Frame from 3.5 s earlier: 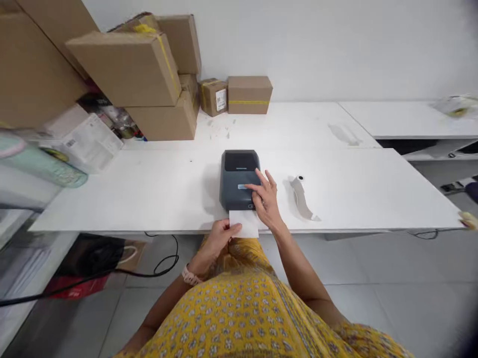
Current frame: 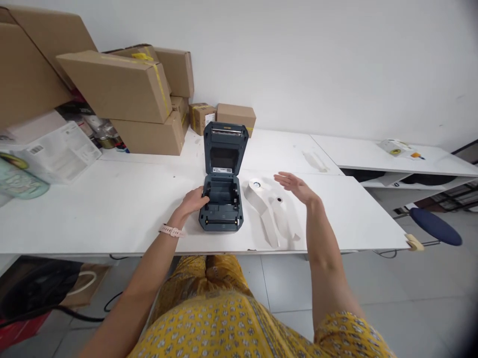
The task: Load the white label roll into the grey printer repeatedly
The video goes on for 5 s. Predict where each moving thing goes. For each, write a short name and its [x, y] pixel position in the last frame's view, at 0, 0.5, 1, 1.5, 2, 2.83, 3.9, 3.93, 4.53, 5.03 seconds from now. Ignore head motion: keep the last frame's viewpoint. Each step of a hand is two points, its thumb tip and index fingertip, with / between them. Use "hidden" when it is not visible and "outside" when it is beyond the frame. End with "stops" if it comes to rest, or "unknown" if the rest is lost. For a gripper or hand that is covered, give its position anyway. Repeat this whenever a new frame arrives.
grey label printer: [223, 181] [223, 181] [223, 181] [223, 181] [223, 181] [223, 181] [224, 188] [224, 189] [223, 200] [223, 199]
small white label roll: [279, 204] [272, 192] [226, 197] [219, 200] stops
left hand: [206, 199]/[209, 193] [207, 199]/[209, 194] [207, 199]/[209, 193] [207, 200]/[210, 193] [209, 199]/[207, 191] [213, 197]/[210, 191] [219, 227]/[195, 207] [219, 228]/[194, 207] [212, 210]/[203, 198] [207, 218]/[202, 209]
right hand: [282, 190]/[275, 178] [267, 198]/[258, 188] [221, 198]/[219, 194] [220, 212]/[212, 209] [224, 224]/[214, 218] [224, 227]/[213, 222] [253, 147]/[239, 140] [254, 155]/[239, 146] [236, 208]/[242, 195] [236, 208]/[243, 195]

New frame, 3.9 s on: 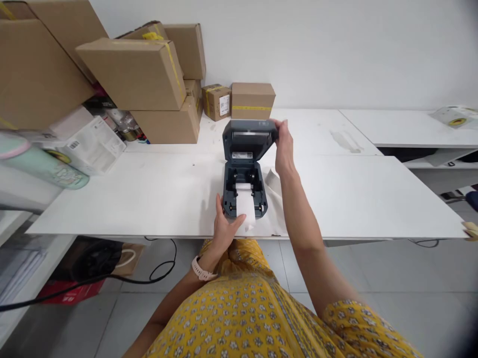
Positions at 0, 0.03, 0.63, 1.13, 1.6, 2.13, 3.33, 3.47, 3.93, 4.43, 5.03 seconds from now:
grey label printer: [245, 173] [246, 174] [244, 186] [245, 185] [244, 185] [245, 185] [249, 184] [249, 184] [243, 185] [247, 182] [244, 167]
torn white paper scrap: hidden hidden hidden hidden hidden [237, 232] hidden hidden [307, 194] stops
left hand: [244, 213]/[217, 193] [244, 213]/[217, 193] [236, 195]/[225, 184] [231, 204]/[225, 194] [259, 218]/[257, 229] [242, 220]/[247, 226] [223, 198]/[223, 192] [230, 202]/[229, 193] [233, 204]/[220, 187] [222, 189]/[222, 175] [233, 184]/[226, 166]
right hand: [282, 125]/[263, 119] [284, 133]/[264, 125] [260, 193]/[265, 180] [261, 193]/[266, 180] [261, 194]/[264, 180] [261, 195]/[265, 182] [319, 180]/[324, 176] [308, 174]/[306, 169] [247, 189]/[256, 167] [278, 181]/[269, 169] [276, 112]/[285, 96]

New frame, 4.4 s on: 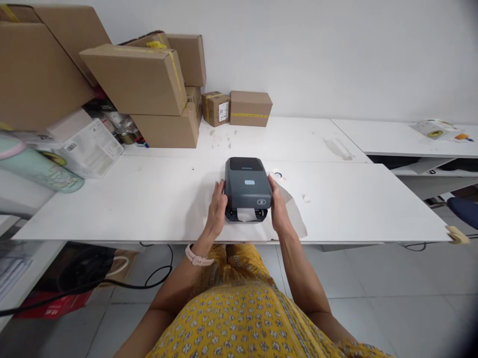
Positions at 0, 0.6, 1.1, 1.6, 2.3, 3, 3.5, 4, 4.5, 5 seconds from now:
grey label printer: [247, 188] [244, 172] stops
large white label roll: [277, 179] [277, 179] [277, 179] [277, 179] [277, 179] [279, 164] [243, 182] stops
small white label roll: hidden [243, 192] [243, 191] [322, 193] [300, 202] stops
left hand: [224, 194]/[223, 180] [233, 189]/[226, 172] [228, 189]/[227, 168] [227, 189]/[227, 170] [227, 188]/[223, 170] [227, 188]/[223, 171] [226, 188]/[219, 172] [226, 188]/[220, 172] [227, 187]/[222, 173] [242, 206]/[228, 190]
right hand: [278, 187]/[269, 175] [276, 122]/[284, 108] [242, 191]/[234, 193] [326, 197]/[320, 183] [310, 188]/[311, 177] [276, 166]/[271, 155] [237, 195]/[233, 178] [238, 211]/[235, 196] [239, 228]/[235, 208] [258, 211]/[248, 197]

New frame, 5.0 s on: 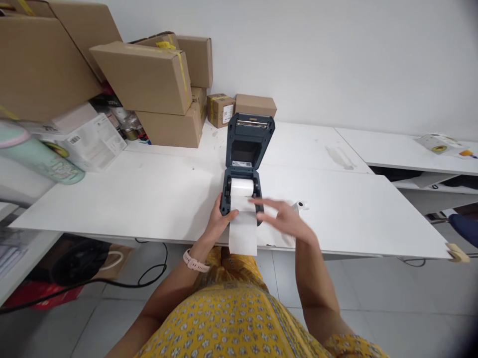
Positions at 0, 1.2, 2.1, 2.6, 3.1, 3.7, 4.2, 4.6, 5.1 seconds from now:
grey label printer: [244, 174] [244, 193] [244, 192] [244, 192] [244, 192] [247, 189] [244, 176] stops
left hand: [239, 208]/[226, 192] [231, 200]/[226, 192] unknown
right hand: [254, 215]/[245, 200] [256, 208]/[266, 193] [256, 210]/[266, 194] [251, 211]/[248, 200] [251, 211]/[248, 202] [272, 202]/[270, 182] [265, 122]/[273, 111] [259, 156]/[259, 143] [243, 198]/[230, 176]

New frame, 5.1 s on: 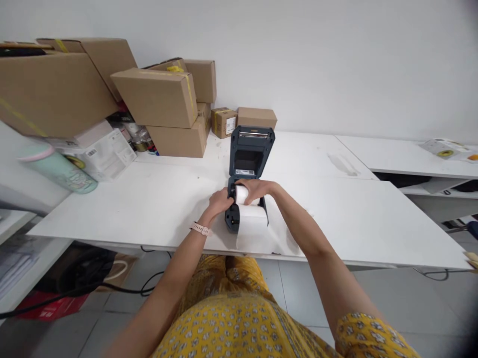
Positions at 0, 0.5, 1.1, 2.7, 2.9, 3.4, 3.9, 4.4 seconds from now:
large white label roll: [245, 194] [288, 178] [274, 188] stops
small white label roll: [302, 213] [302, 213] [302, 213] [244, 200] stops
left hand: [230, 200]/[230, 193] [230, 198]/[230, 193] [230, 198]/[230, 192] [234, 198]/[232, 188] [234, 199]/[231, 188] [235, 197]/[226, 181] [234, 197]/[232, 183] [238, 195]/[242, 199]
right hand: [246, 205]/[234, 184] [287, 185]/[284, 167] [293, 193]/[288, 176] [243, 201]/[235, 197] [244, 201]/[237, 197] [241, 208]/[239, 196] [238, 210]/[239, 203] [238, 209]/[239, 207]

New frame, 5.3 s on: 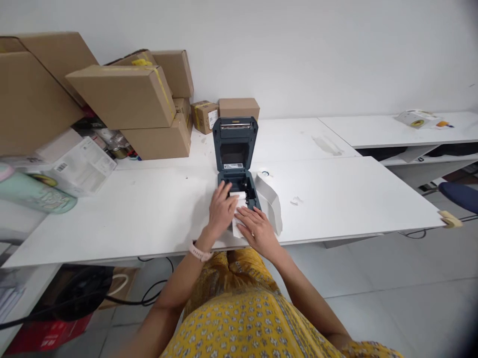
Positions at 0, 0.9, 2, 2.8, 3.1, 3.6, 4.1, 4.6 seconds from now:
grey label printer: [237, 175] [239, 195] [240, 197] [239, 195] [240, 192] [237, 177] stops
small white label roll: [238, 197] hidden hidden hidden [238, 196] [238, 196] [238, 196] [307, 214]
left hand: [236, 201]/[242, 199] [240, 233]/[246, 233] unknown
right hand: [240, 226]/[232, 220] [251, 203]/[251, 187] [255, 206]/[247, 197] [261, 202]/[253, 189] [264, 158]/[258, 140] [243, 151]/[240, 142] [239, 200]/[226, 190] [311, 217]/[302, 209]

